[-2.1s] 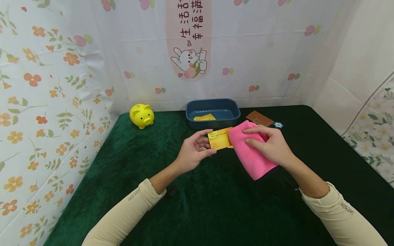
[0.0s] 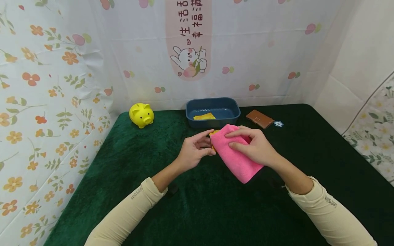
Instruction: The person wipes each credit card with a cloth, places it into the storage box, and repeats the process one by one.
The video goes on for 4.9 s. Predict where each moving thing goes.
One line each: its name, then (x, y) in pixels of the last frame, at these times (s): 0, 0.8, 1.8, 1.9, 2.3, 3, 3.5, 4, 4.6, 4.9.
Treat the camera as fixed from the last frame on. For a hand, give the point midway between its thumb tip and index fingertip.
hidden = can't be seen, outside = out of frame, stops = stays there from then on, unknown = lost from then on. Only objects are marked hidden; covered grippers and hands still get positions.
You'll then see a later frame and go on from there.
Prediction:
pink cloth: (236, 153) (242, 158) (252, 151) (253, 149) (254, 149) (252, 152) (251, 153) (253, 153) (253, 148) (251, 149)
left hand: (217, 140) (215, 139) (211, 138) (210, 137) (210, 138) (205, 133) stops
right hand: (231, 140) (234, 147) (247, 137) (248, 136) (249, 135) (247, 138) (246, 139) (245, 139) (249, 134) (247, 135)

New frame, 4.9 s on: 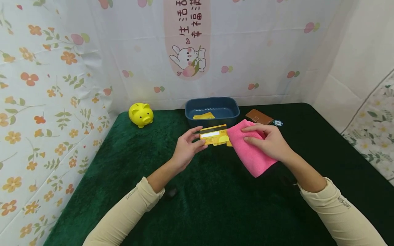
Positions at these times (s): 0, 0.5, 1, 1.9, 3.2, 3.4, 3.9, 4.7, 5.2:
pink cloth: (251, 148) (252, 147) (249, 149) (247, 146) (233, 149) (233, 151) (235, 153) (246, 150) (248, 155)
yellow credit card: (214, 135) (214, 134) (213, 132) (218, 137) (211, 142) (211, 145) (213, 133) (214, 132) (216, 141)
left hand: (206, 133) (206, 135) (207, 134) (214, 138) (214, 138) (214, 139) (211, 138) (209, 135) (210, 145)
right hand: (246, 134) (249, 133) (246, 134) (244, 131) (228, 135) (228, 138) (228, 143) (239, 138) (245, 139)

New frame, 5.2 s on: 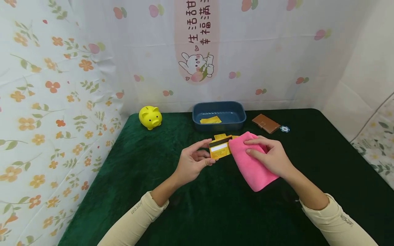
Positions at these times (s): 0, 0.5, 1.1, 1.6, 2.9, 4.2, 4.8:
pink cloth: (252, 162) (255, 165) (259, 148) (257, 147) (253, 151) (259, 153) (260, 155)
yellow credit card: (221, 148) (222, 147) (218, 132) (207, 123) (208, 120) stops
yellow credit card: (220, 137) (220, 137) (220, 137) (220, 137) (220, 137) (226, 142) (230, 147)
left hand: (215, 151) (215, 150) (208, 134) (202, 123) (215, 135) (219, 146) (223, 155)
right hand: (250, 146) (255, 148) (261, 131) (260, 129) (254, 135) (260, 137) (262, 139)

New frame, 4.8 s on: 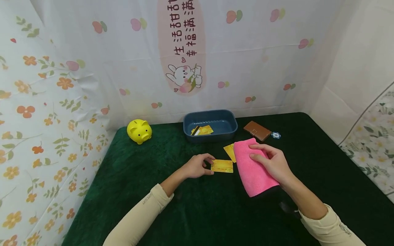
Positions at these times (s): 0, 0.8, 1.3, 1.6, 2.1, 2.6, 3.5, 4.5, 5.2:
pink cloth: (254, 167) (257, 168) (258, 168) (258, 168) (257, 168) (256, 169) (253, 169) (246, 167) (242, 168)
yellow credit card: (222, 166) (222, 166) (222, 165) (222, 163) (220, 159) (221, 153) (224, 152) (222, 155) (220, 155)
left hand: (216, 167) (215, 165) (215, 164) (216, 161) (214, 156) (213, 153) (217, 153) (221, 156) (222, 154)
right hand: (254, 150) (258, 150) (258, 150) (258, 151) (257, 151) (256, 152) (253, 153) (245, 151) (239, 152)

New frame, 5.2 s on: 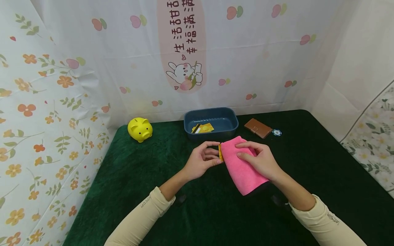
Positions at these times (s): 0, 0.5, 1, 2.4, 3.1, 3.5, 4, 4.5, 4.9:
pink cloth: (243, 165) (240, 168) (244, 170) (255, 171) (252, 172) (251, 173) (248, 172) stops
left hand: (223, 152) (220, 149) (217, 149) (217, 149) (230, 152) (231, 156) (229, 154) (223, 155) (218, 150)
right hand: (240, 150) (237, 153) (239, 155) (249, 154) (245, 156) (243, 157) stops

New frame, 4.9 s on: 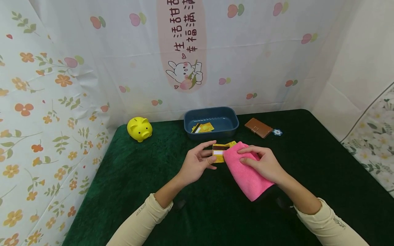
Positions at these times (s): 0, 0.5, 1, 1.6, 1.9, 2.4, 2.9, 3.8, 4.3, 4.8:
pink cloth: (247, 171) (256, 162) (256, 162) (257, 161) (258, 159) (250, 162) (246, 161) (239, 165) (240, 169) (243, 171)
left hand: (219, 150) (211, 144) (216, 148) (215, 151) (214, 150) (215, 150) (218, 153) (221, 154) (220, 153) (218, 152)
right hand: (243, 155) (253, 146) (254, 147) (257, 144) (257, 142) (249, 146) (243, 146) (236, 151) (235, 157) (238, 158)

